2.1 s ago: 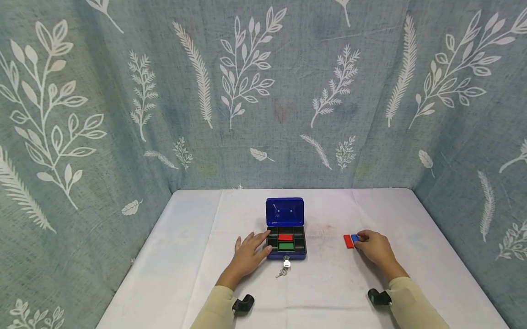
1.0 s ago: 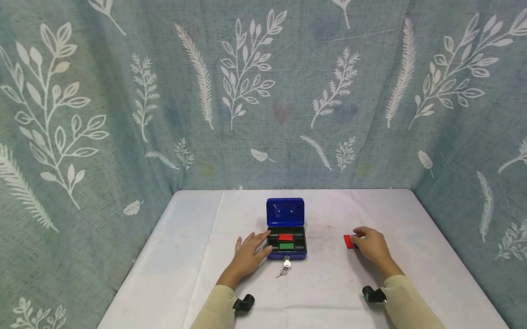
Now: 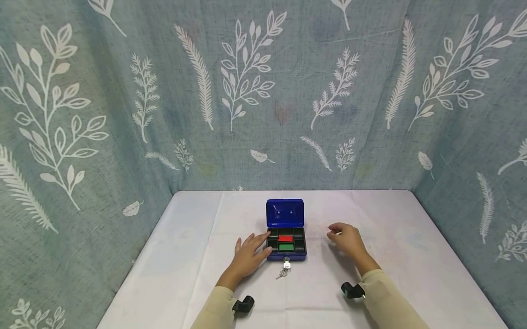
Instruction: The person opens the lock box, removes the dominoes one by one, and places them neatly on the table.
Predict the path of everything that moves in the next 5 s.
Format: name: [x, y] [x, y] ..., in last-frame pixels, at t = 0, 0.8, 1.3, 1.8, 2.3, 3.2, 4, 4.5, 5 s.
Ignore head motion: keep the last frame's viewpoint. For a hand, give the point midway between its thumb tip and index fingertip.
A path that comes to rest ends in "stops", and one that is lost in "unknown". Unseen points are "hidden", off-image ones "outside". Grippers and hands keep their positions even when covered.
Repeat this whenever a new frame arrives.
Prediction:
right hand: [318, 230] [302, 229] [289, 231] [280, 232] [274, 237] [272, 241] [274, 235] [275, 233] [278, 232]

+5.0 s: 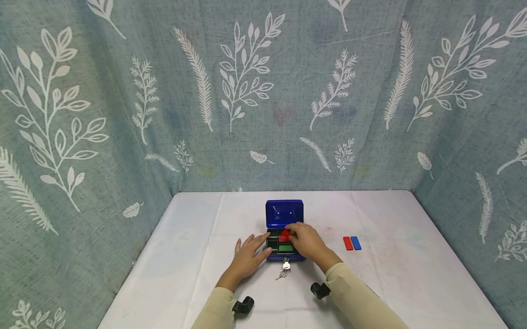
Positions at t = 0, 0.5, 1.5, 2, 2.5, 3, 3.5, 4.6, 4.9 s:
red domino: [286, 234] [289, 233] [298, 234] [302, 233] [311, 233] [318, 233] [326, 232] [345, 232] [349, 232]
right hand: [277, 232] [280, 231] [290, 230] [294, 229] [301, 229] [309, 229] [317, 228] [336, 228] [340, 229]

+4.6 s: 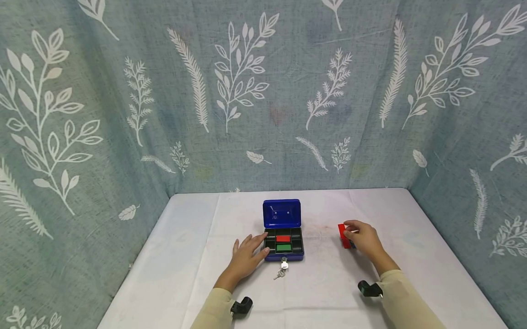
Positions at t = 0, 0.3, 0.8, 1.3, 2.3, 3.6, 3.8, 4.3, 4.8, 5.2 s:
red domino: [342, 230] [346, 231] [351, 232] [357, 235] [360, 239] stops
right hand: [334, 227] [337, 228] [343, 229] [348, 230] [353, 236] stops

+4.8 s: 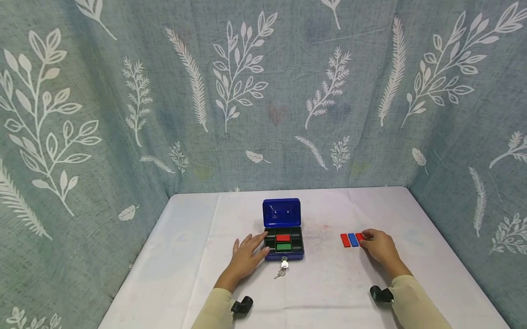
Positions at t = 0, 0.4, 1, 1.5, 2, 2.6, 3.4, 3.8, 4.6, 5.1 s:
right hand: [352, 238] [354, 237] [352, 232] [332, 225] [311, 224] [290, 226] [282, 232] [279, 233] [276, 236] [271, 237]

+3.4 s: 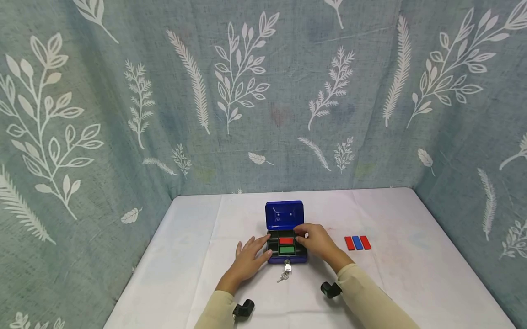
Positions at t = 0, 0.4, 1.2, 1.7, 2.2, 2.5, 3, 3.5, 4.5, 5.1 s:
right hand: [285, 234] [282, 236] [278, 238] [274, 240] [272, 240] [272, 240] [272, 241] [272, 242] [273, 239] [279, 232]

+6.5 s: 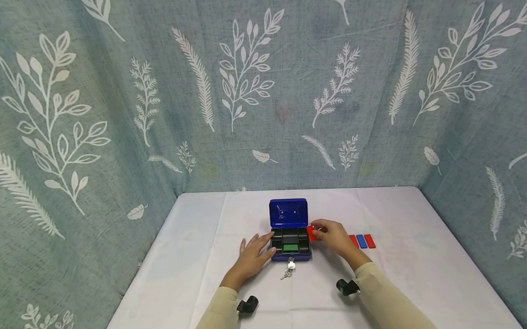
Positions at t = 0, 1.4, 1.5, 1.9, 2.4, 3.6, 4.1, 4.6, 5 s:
red domino: [311, 233] [337, 233] [339, 234] [348, 234] [356, 234] [372, 236] [378, 239] stops
right hand: [302, 228] [327, 229] [330, 229] [339, 229] [347, 229] [364, 231] [369, 234] stops

